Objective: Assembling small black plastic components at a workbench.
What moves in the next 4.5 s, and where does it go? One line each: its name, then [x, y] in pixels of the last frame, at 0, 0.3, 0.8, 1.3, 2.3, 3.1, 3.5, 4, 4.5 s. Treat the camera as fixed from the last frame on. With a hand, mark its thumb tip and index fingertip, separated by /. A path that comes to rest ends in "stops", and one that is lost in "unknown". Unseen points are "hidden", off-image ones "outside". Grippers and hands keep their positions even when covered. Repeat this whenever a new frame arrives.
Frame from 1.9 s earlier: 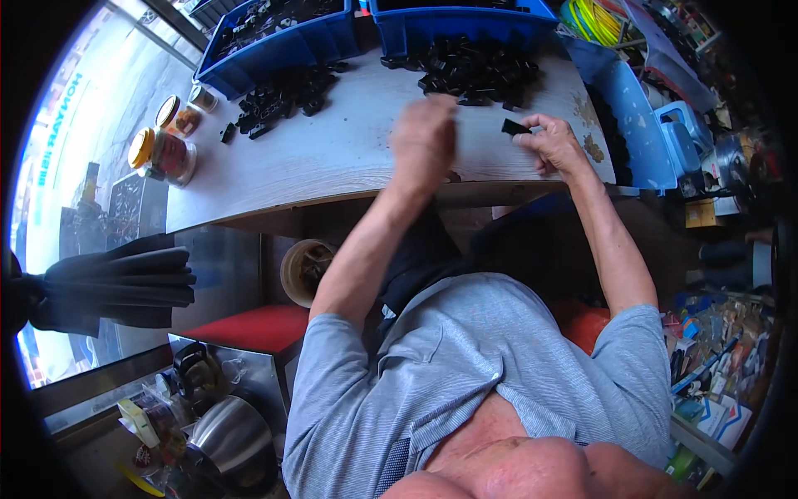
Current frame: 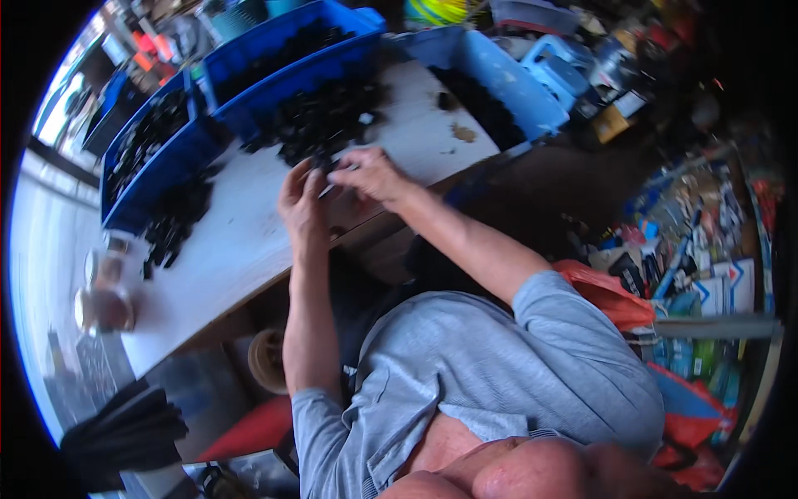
black plastic housing: [329, 175] [335, 172] [339, 173] [363, 148] hidden hidden hidden hidden hidden
small black plastic insert: hidden hidden hidden hidden [281, 191] [283, 198] [315, 188] hidden hidden
black plastic housing: hidden hidden hidden hidden [360, 142] [360, 142] [374, 155] [358, 172] [360, 173]
left hand: [318, 168]/[314, 158] [320, 186]/[320, 168] [332, 207]/[333, 171] [210, 201]/[197, 198] [277, 207]/[275, 195] [281, 210]/[276, 196] [310, 201]/[308, 184] [368, 173]/[376, 153] [364, 184]/[368, 153]
right hand: [333, 173]/[339, 175] [332, 182]/[328, 170] [339, 182]/[332, 171] [368, 153]/[376, 140] [380, 123]/[381, 107] [391, 140]/[395, 125] [395, 155]/[397, 141] [386, 169]/[378, 156] [385, 169]/[380, 159]

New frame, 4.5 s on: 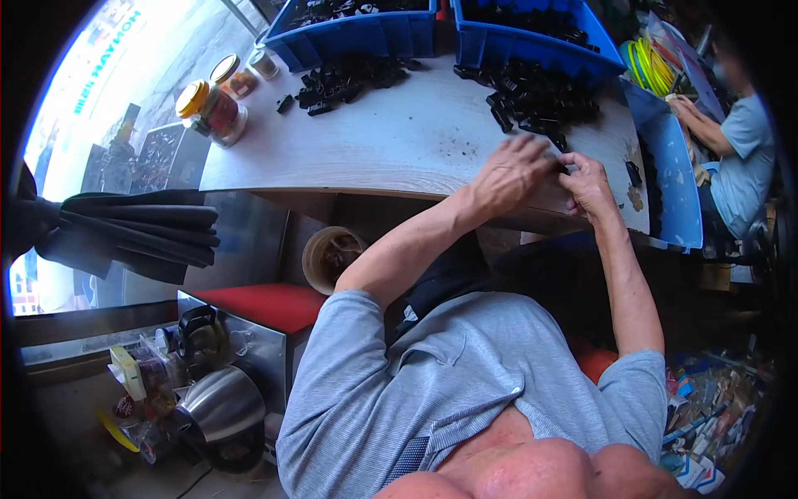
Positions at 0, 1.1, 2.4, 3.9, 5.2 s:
small black plastic insert: hidden [421, 101] [458, 124] hidden hidden
left hand: [534, 174]/[554, 153] [415, 114]/[416, 97] [446, 133]/[450, 124] [392, 83]/[395, 67] [423, 106]/[422, 96]
right hand: [555, 175]/[554, 164] [558, 146]/[566, 139] [549, 154]/[554, 143] [543, 156]/[549, 152] [546, 124]/[556, 122]

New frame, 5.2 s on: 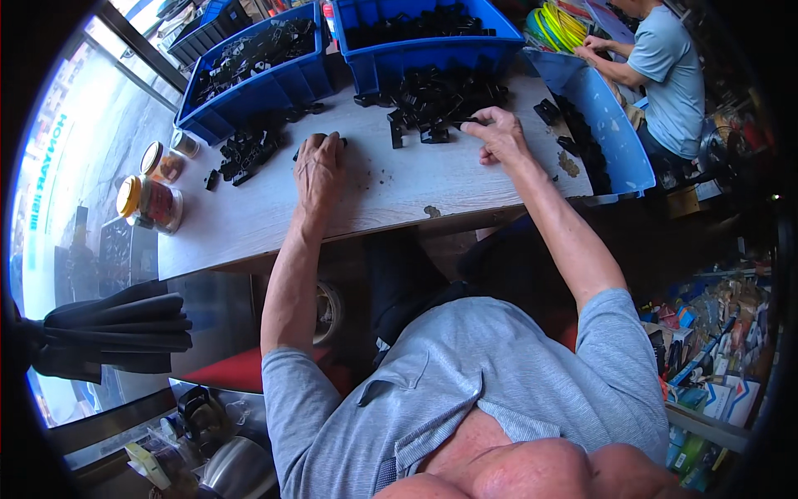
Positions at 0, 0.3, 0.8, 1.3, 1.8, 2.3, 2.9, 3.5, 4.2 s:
black plastic housing: [466, 124] [475, 141] [455, 152] [457, 153] [441, 158] [450, 155] [443, 162] [448, 161] [516, 121]
small black plastic insert: [342, 142] [336, 146] [340, 149] [350, 151] [430, 157] hidden hidden hidden hidden
small black plastic insert: hidden [299, 152] [299, 152] [299, 152] [299, 152] [299, 152] [299, 152] [299, 152] [324, 153]
left hand: [339, 144]/[336, 134] [334, 147]/[332, 135] [335, 158]/[333, 149] [345, 161]/[343, 147] [431, 165]/[430, 150] [438, 167]/[446, 153] [429, 172]/[438, 157] [430, 188]/[441, 162] [321, 162]/[316, 155]
right hand: [462, 124]/[472, 118] [475, 143]/[486, 141] [462, 161]/[477, 160] [461, 157]/[468, 158] [452, 168]/[453, 162] [458, 167]/[447, 145] [453, 170]/[445, 154] [449, 171]/[445, 157] [515, 127]/[520, 126]

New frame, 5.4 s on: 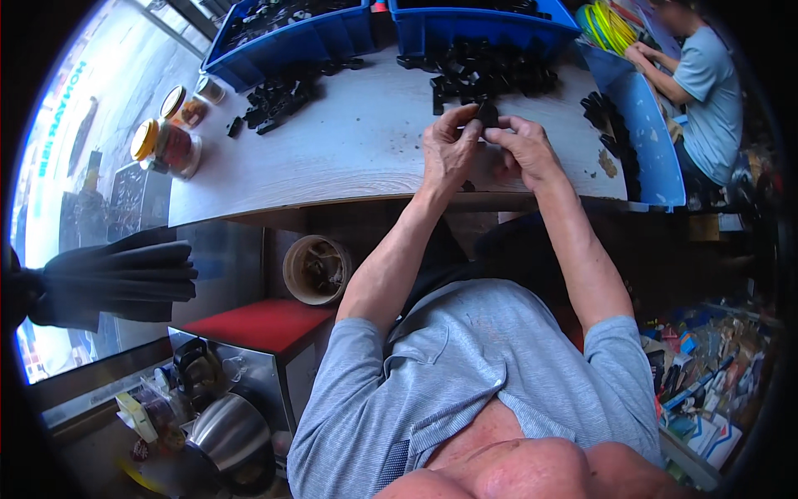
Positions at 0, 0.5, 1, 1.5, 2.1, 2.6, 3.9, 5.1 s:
small black plastic insert: [476, 117] [456, 128] hidden hidden hidden hidden hidden hidden
black plastic housing: [489, 115] [477, 123] [487, 137] [479, 136] [590, 121] hidden hidden hidden
small black plastic insert: hidden hidden hidden hidden [346, 73] [346, 73] [346, 73] [395, 98]
black plastic housing: hidden hidden hidden hidden hidden [547, 87] [510, 145] hidden
left hand: [477, 120]/[477, 108] [457, 129]/[462, 112] [463, 153]/[481, 133] [443, 130]/[457, 100] [371, 97]/[377, 80] [375, 94]/[379, 77] [481, 161]/[503, 136] [383, 114]/[392, 93]
right hand: [487, 129]/[487, 125] [473, 138]/[479, 126] [481, 149]/[475, 134] [481, 145]/[483, 131] [587, 109]/[595, 110] [534, 87]/[548, 81] [507, 156]/[499, 142] [543, 97]/[549, 79]

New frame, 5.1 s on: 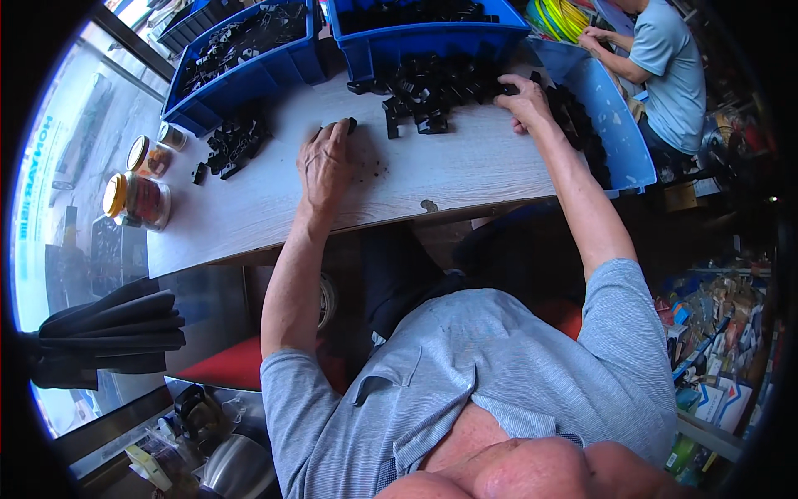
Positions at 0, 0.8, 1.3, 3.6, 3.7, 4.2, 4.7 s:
small black plastic insert: [349, 125] [471, 145] hidden hidden hidden hidden hidden
black plastic housing: [509, 89] [483, 145] hidden hidden hidden hidden hidden
black plastic housing: hidden hidden hidden [517, 92] [515, 97] [489, 122] [467, 138]
small black plastic insert: hidden hidden hidden hidden hidden [304, 151] [337, 151]
left hand: [340, 143]/[346, 121] [457, 150]/[469, 134] [468, 155]/[484, 137] [244, 157]/[236, 139] [249, 155]/[243, 140] [306, 162]/[302, 150] [347, 165]/[344, 157]
right hand: [497, 100]/[502, 81] [484, 155]/[483, 142] [484, 155]/[481, 142] [519, 98]/[524, 98] [518, 104]/[523, 102] [493, 129]/[499, 121] [475, 144]/[479, 137]

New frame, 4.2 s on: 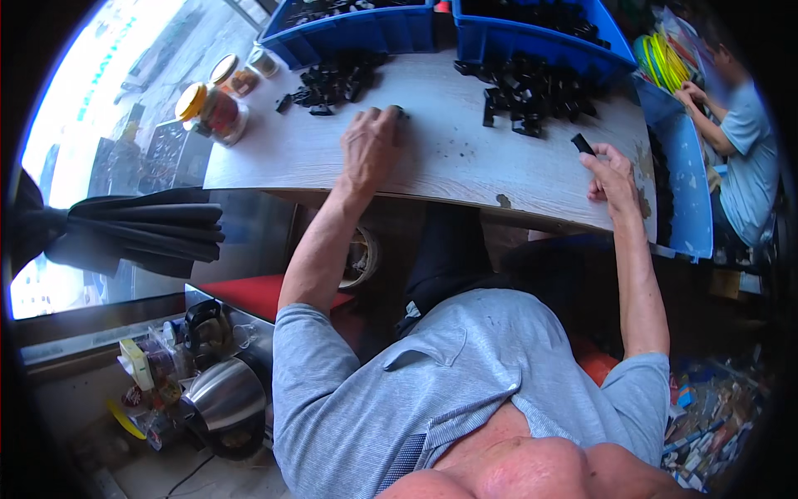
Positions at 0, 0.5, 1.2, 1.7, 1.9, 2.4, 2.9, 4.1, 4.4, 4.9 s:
black plastic housing: [582, 145] [559, 152] [549, 155] [545, 163] [549, 160] [548, 167] [538, 157] [640, 150] stops
small black plastic insert: [399, 112] [431, 122] [476, 138] [538, 161] [540, 160] hidden hidden hidden hidden hidden
small black plastic insert: [283, 102] [283, 102] [283, 102] [283, 102] [283, 102] [283, 102] hidden [395, 125] [417, 130] [442, 131]
left hand: [398, 123]/[398, 110] [437, 138]/[436, 130] [463, 149]/[464, 135] [526, 162]/[537, 152] [529, 161]/[542, 148] [524, 181]/[544, 158] [300, 106]/[293, 91] [399, 143]/[397, 123] [404, 133]/[414, 109] [429, 142]/[440, 123]
right hand: [583, 152]/[589, 146] [562, 160]/[567, 155] [553, 162]/[558, 154] [547, 168]/[546, 155] [549, 168]/[545, 154] [545, 173]/[543, 161] [542, 165]/[548, 155] [619, 144]/[625, 145] [559, 142]/[567, 130] [528, 136]/[536, 123]

